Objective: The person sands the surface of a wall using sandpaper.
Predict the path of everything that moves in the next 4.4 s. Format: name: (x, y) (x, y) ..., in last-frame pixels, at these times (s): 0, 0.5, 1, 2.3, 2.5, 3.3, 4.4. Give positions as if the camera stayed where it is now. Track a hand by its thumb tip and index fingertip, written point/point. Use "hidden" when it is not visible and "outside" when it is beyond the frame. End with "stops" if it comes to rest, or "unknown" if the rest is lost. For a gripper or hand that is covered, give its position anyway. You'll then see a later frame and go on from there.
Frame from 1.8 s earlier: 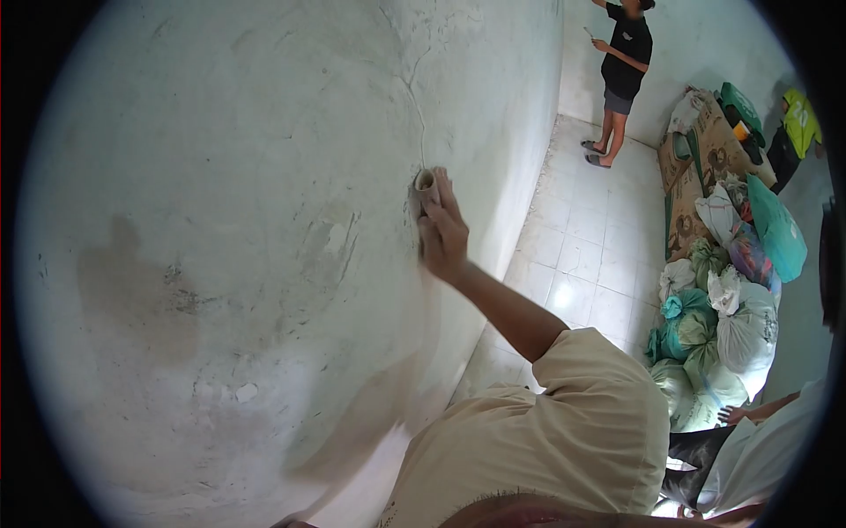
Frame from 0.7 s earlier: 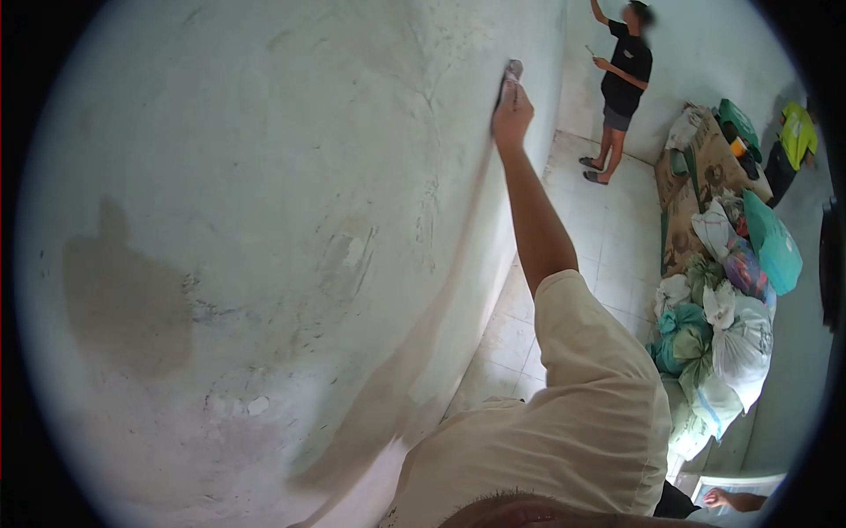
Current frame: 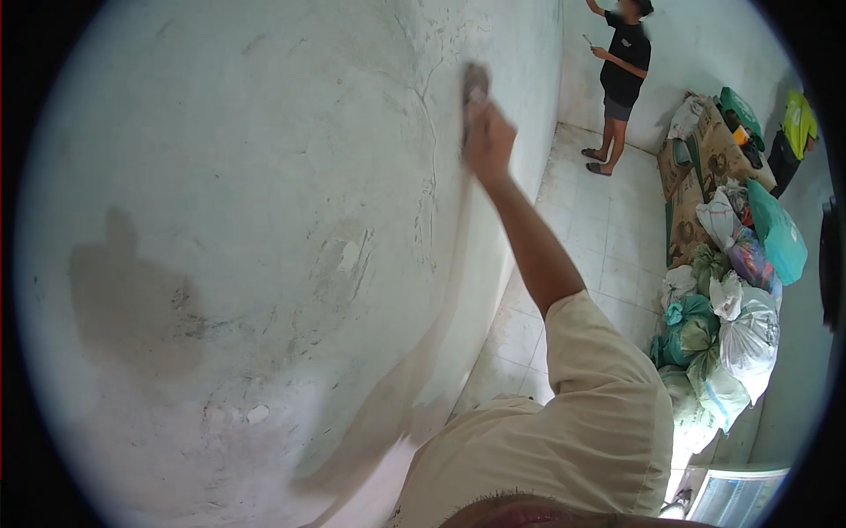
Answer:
small folded gray sandpaper: (475, 87) (499, 69) (480, 91) outside outside (365, 455) outside
right hand: (480, 104)/(475, 106) (497, 79)/(489, 89) (476, 111)/(474, 103) outside outside (364, 469)/(352, 446) outside/(260, 524)

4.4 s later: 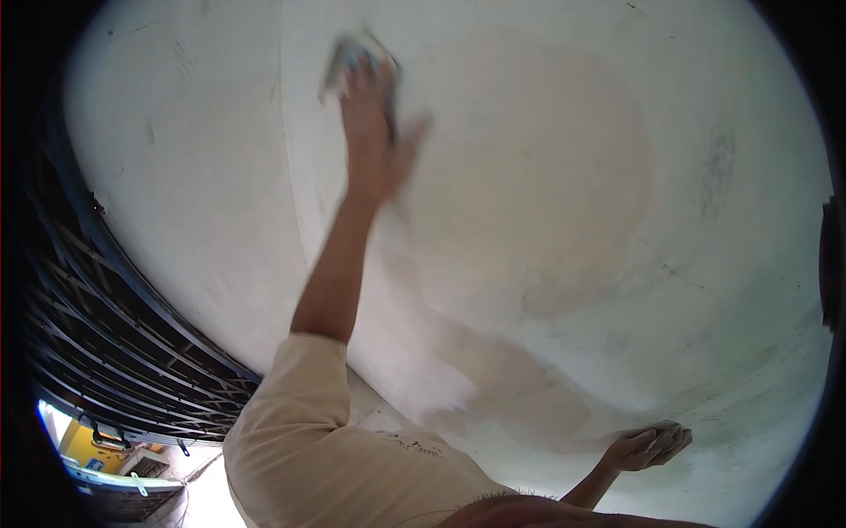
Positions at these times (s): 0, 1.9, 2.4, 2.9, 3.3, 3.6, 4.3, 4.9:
large folded sandpaper sheet with printed back: (360, 73) (376, 174) (357, 202) (357, 191) (429, 259) (406, 223) (406, 297) (440, 278)
left hand: (426, 123)/(385, 66) (402, 205)/(376, 167) (392, 227)/(355, 192) (392, 225)/(357, 182) (447, 286)/(414, 227) (444, 259)/(392, 207) (425, 317)/(404, 278) (461, 313)/(434, 258)

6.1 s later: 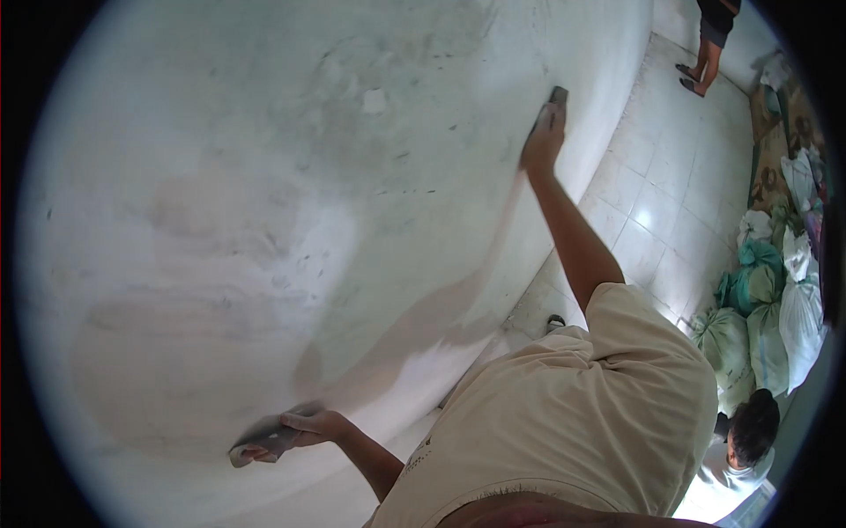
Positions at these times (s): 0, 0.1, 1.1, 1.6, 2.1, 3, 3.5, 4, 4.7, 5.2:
small folded gray sandpaper: (555, 104) (531, 125) (518, 151) (548, 122) (537, 135) (531, 128) (508, 147) (523, 109) (487, 96) (533, 128)
right hand: (525, 130)/(537, 106) (523, 131)/(540, 110) (506, 171)/(522, 140) (530, 138)/(538, 123) (516, 155)/(534, 126) (520, 143)/(536, 123) (509, 146)/(535, 117) (520, 111)/(533, 83) (487, 106)/(499, 68) (516, 142)/(521, 118)

